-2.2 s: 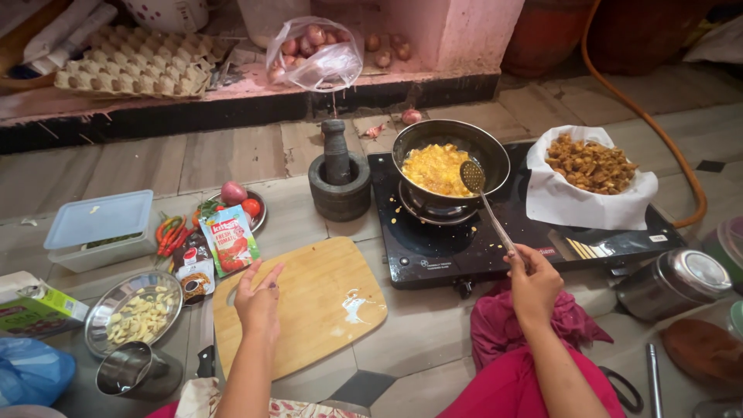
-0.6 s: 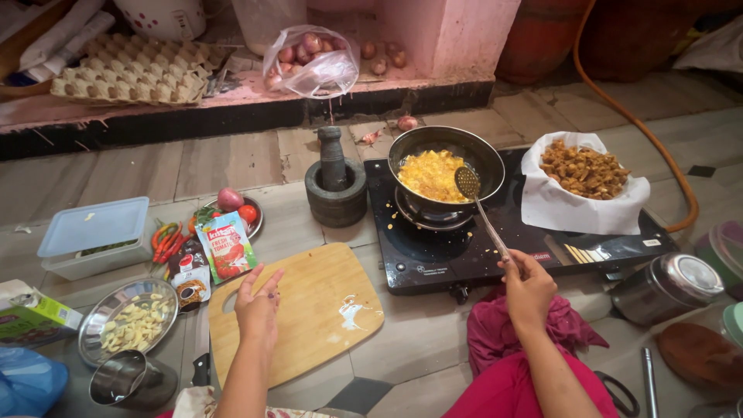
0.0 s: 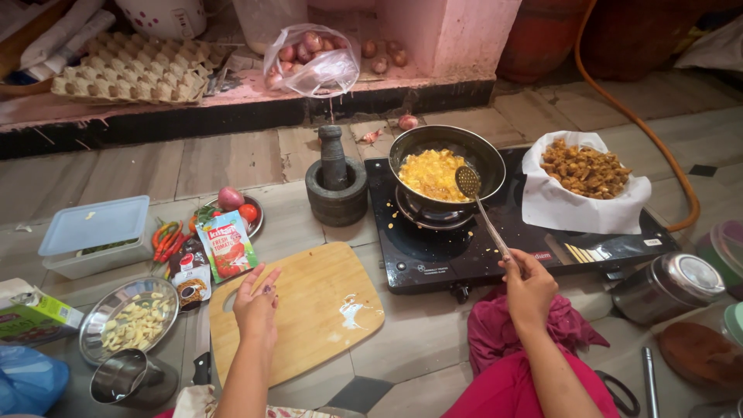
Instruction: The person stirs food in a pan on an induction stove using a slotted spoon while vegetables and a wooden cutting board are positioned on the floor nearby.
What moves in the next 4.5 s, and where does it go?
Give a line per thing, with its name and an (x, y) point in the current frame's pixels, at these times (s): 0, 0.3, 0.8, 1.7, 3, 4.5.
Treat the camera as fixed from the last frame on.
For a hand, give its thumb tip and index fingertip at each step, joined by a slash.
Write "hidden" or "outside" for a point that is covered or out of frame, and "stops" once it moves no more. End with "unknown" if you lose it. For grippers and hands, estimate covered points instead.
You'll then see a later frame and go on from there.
left hand: (274, 289)/(262, 266) (272, 294)/(264, 265) (274, 287)/(265, 266) (264, 281)/(257, 274) (260, 282)/(251, 279) (259, 282)/(257, 275)

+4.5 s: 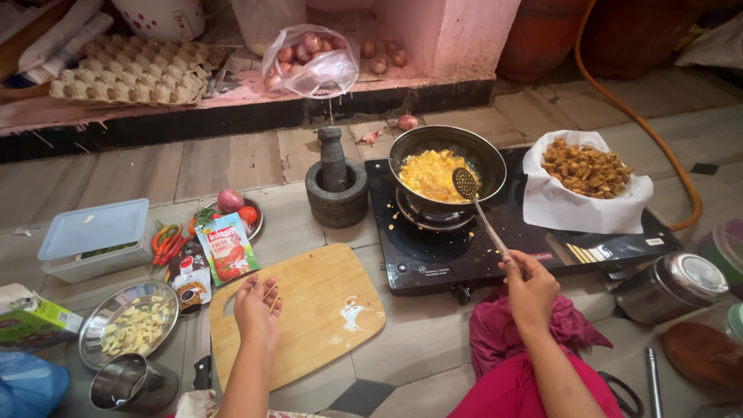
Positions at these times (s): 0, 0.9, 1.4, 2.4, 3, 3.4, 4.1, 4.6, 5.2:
metal slotted spoon: (481, 210) (479, 211) (479, 211) (479, 211) (479, 211) (479, 211) (515, 168) (489, 174) (472, 162)
right hand: (508, 259)/(507, 250) (507, 259)/(506, 250) (507, 259)/(506, 251) (507, 259)/(506, 251) (507, 259)/(507, 251) (507, 260)/(507, 251) (549, 172)/(546, 175) (532, 168)/(533, 167) (517, 156)/(511, 158)

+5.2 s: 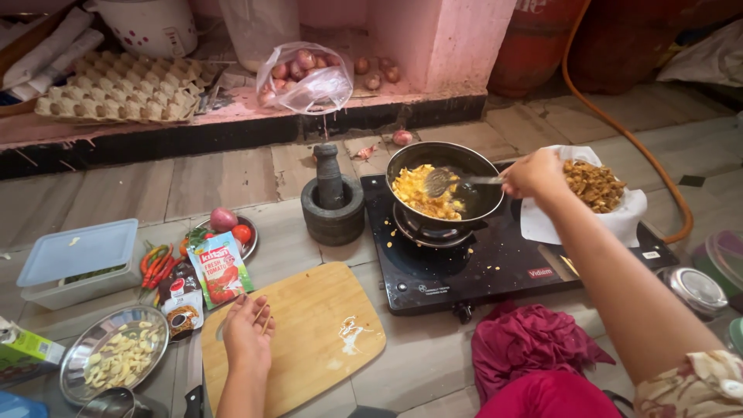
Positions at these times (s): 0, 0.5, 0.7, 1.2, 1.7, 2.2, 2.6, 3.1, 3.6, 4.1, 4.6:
metal slotted spoon: (467, 181) (483, 200) (468, 196) (440, 181) (471, 187) (477, 193) (465, 195) (444, 160) (465, 184) (447, 163) (461, 179)
right hand: (511, 175)/(505, 177) (527, 189)/(523, 194) (508, 190)/(499, 194) (482, 170)/(476, 174) (504, 185)/(501, 181) (526, 193)/(503, 185) (507, 186)/(486, 181) (483, 161)/(465, 155) (513, 168)/(503, 169) (488, 155)/(479, 153) (505, 158)/(492, 157)

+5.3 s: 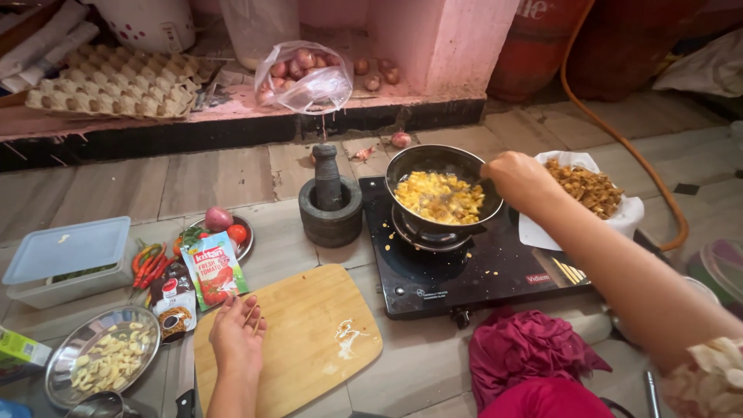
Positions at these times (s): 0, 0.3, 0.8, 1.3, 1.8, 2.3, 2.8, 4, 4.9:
metal slotted spoon: (462, 189) (456, 187) (465, 182) (465, 190) (468, 192) (460, 188) (457, 172) (473, 180) (482, 181)
right hand: (501, 179)/(486, 176) (497, 175)/(480, 168) (502, 173)/(486, 169) (502, 178)/(484, 171) (507, 168)/(494, 162) (504, 181)/(488, 176) (491, 168)/(480, 165) (527, 170)/(512, 166) (517, 175)/(513, 174)

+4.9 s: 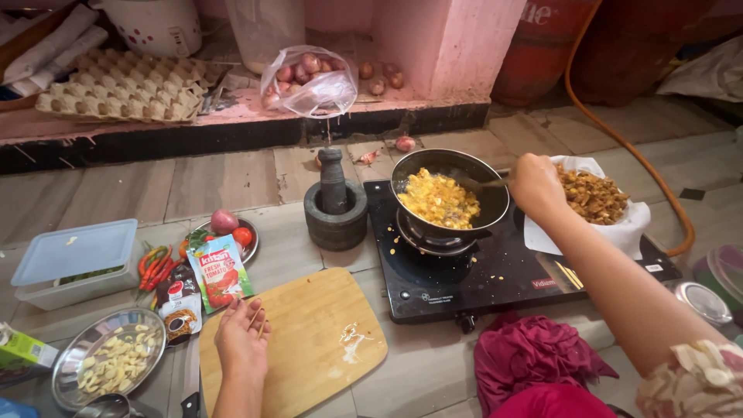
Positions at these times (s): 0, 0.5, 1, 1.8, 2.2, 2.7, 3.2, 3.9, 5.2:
metal slotted spoon: (484, 185) (497, 185) (496, 191) (446, 191) (487, 194) (456, 187) (451, 163) (467, 198) (449, 169)
right hand: (519, 179)/(516, 177) (534, 183)/(527, 174) (532, 185)/(527, 176) (497, 197)/(474, 186) (535, 185)/(515, 178) (503, 193)/(484, 181) (487, 169)/(474, 162) (509, 182)/(488, 176) (485, 171)/(468, 163)

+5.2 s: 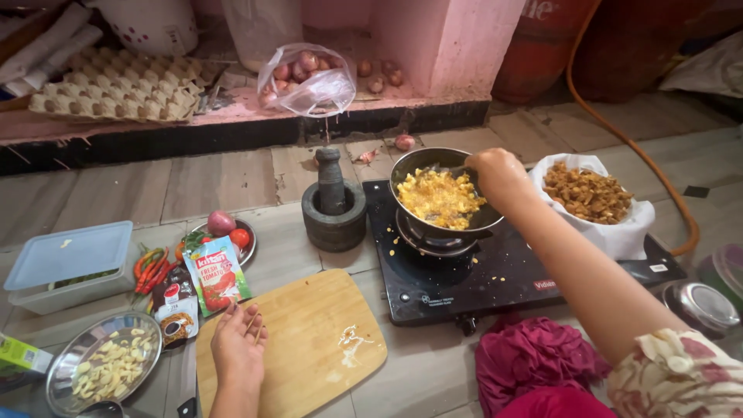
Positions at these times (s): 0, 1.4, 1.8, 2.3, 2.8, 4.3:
metal slotted spoon: (449, 170) (478, 184) (487, 197) (483, 180) (439, 194) (497, 237)
left hand: (238, 309)/(237, 304) (242, 307)/(241, 303) (241, 307)/(240, 304) (241, 309)/(241, 305) (242, 310)/(240, 304) (251, 316)/(253, 305)
right hand: (486, 171)/(468, 164) (514, 191)/(501, 181) (529, 201)/(514, 189) (513, 184)/(506, 178) (489, 192)/(469, 183) (536, 278)/(534, 268)

